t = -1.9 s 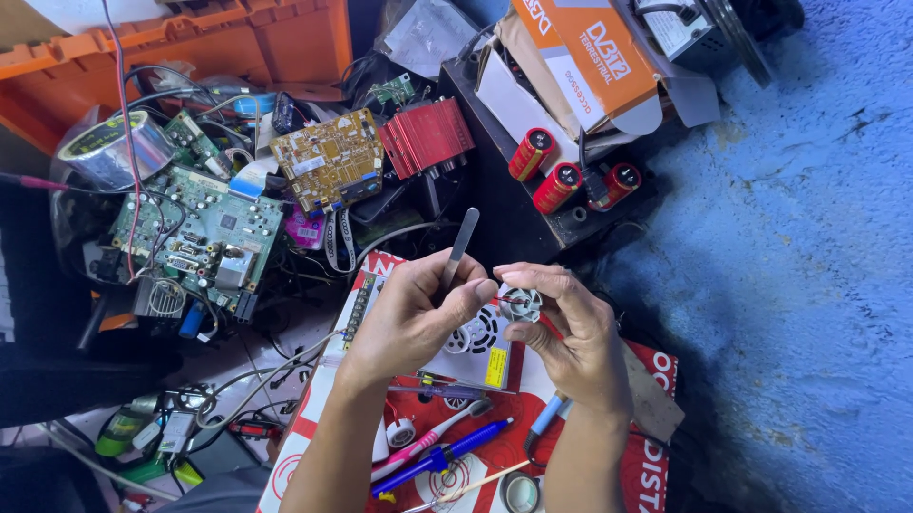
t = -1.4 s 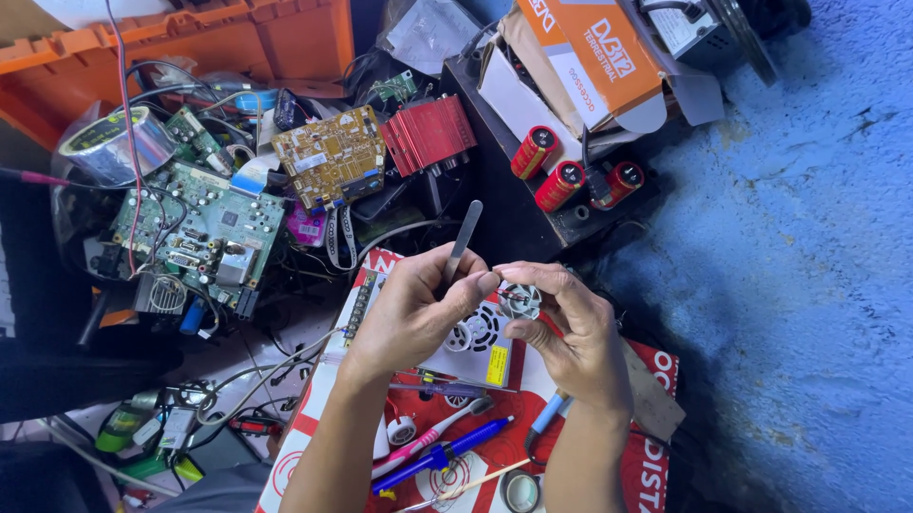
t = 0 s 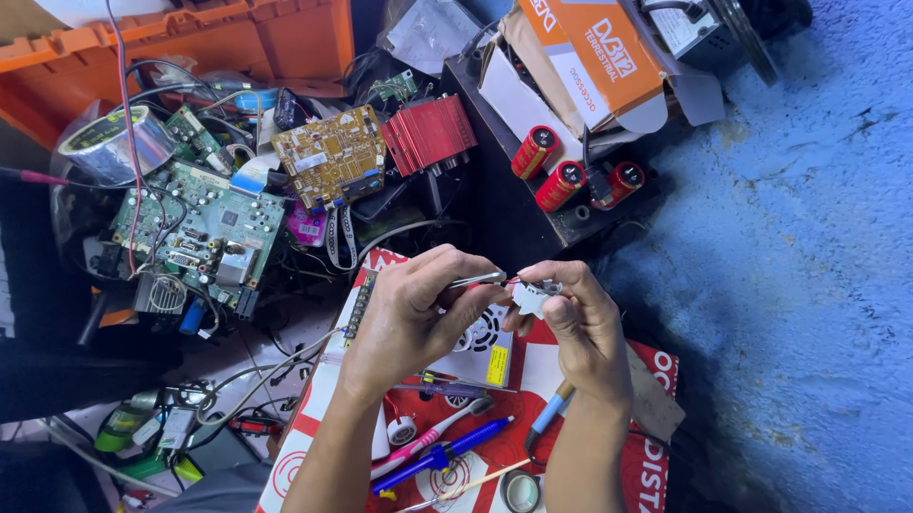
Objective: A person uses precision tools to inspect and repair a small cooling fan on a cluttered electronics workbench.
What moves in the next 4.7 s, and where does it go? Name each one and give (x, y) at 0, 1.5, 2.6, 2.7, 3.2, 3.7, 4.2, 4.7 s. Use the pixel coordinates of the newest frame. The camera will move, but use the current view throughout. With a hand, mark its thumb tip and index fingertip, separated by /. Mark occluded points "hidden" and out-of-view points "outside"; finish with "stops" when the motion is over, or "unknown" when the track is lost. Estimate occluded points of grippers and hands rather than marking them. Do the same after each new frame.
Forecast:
metal tweezers: (472, 281) (468, 273) (454, 257) (464, 259) (465, 260) (484, 273) (471, 256) (456, 254)
small round white cooling fan with wire: (535, 296) (538, 294) (521, 291) (518, 296) (513, 301) (514, 290) (508, 288) (503, 289)
left hand: (495, 287)/(501, 278) (504, 294)/(513, 274) (491, 295)/(492, 281) (501, 293)/(501, 285) (500, 295)/(500, 282) (508, 301)/(505, 279) (500, 292)/(494, 283) (488, 280)/(490, 288)
right hand: (554, 301)/(521, 276) (554, 299)/(525, 278) (493, 313)/(524, 271) (491, 317)/(523, 278) (492, 336)/(522, 291) (524, 298)/(515, 272) (524, 286)/(532, 247) (490, 317)/(510, 269)

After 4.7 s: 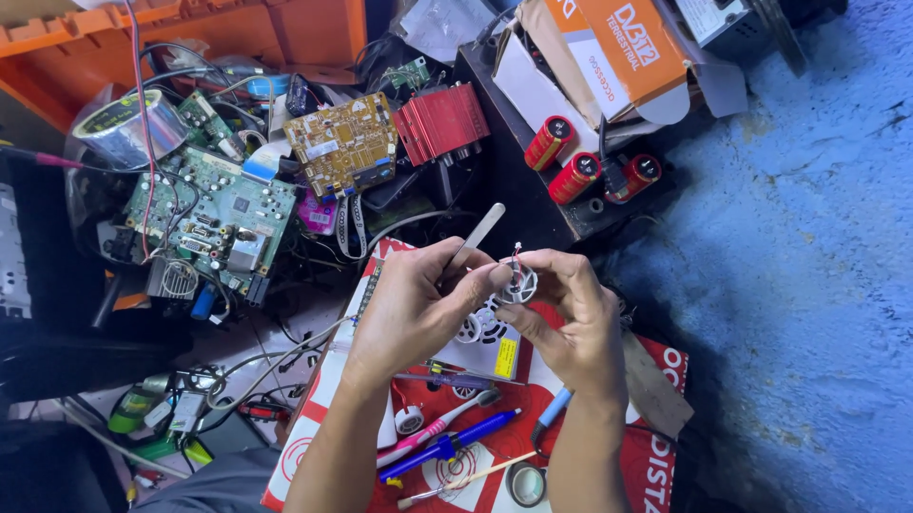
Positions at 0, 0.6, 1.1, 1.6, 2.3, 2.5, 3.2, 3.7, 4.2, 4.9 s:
metal tweezers: (469, 245) (395, 229) (352, 241) (378, 245) (411, 259) (396, 256) (357, 257) (333, 283) (295, 279) (330, 258)
small round white cooling fan with wire: (515, 282) (489, 280) (473, 292) (473, 290) (467, 295) stops
left hand: (502, 272)/(502, 281) (438, 244)/(450, 243) (398, 250)/(413, 248) (423, 258)/(433, 256) (456, 272)/(464, 267) (445, 269)/(454, 263) (412, 270)/(419, 260) (390, 293)/(403, 276) (359, 305)/(316, 335) (391, 281)/(391, 249)
right hand: (502, 310)/(523, 262) (485, 306)/(489, 259) (466, 309)/(471, 277) (467, 306)/(469, 276) (479, 286)/(464, 274) (476, 291)/(463, 274) (473, 315)/(476, 271) (484, 307)/(471, 278) (487, 302)/(469, 280) (491, 301)/(473, 279)

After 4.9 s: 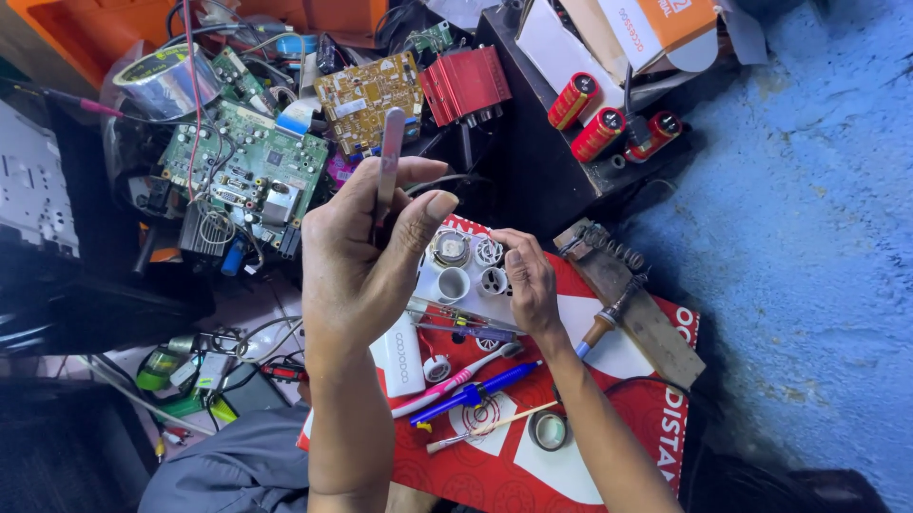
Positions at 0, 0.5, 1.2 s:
metal tweezers: (387, 174) (393, 175) (405, 185)

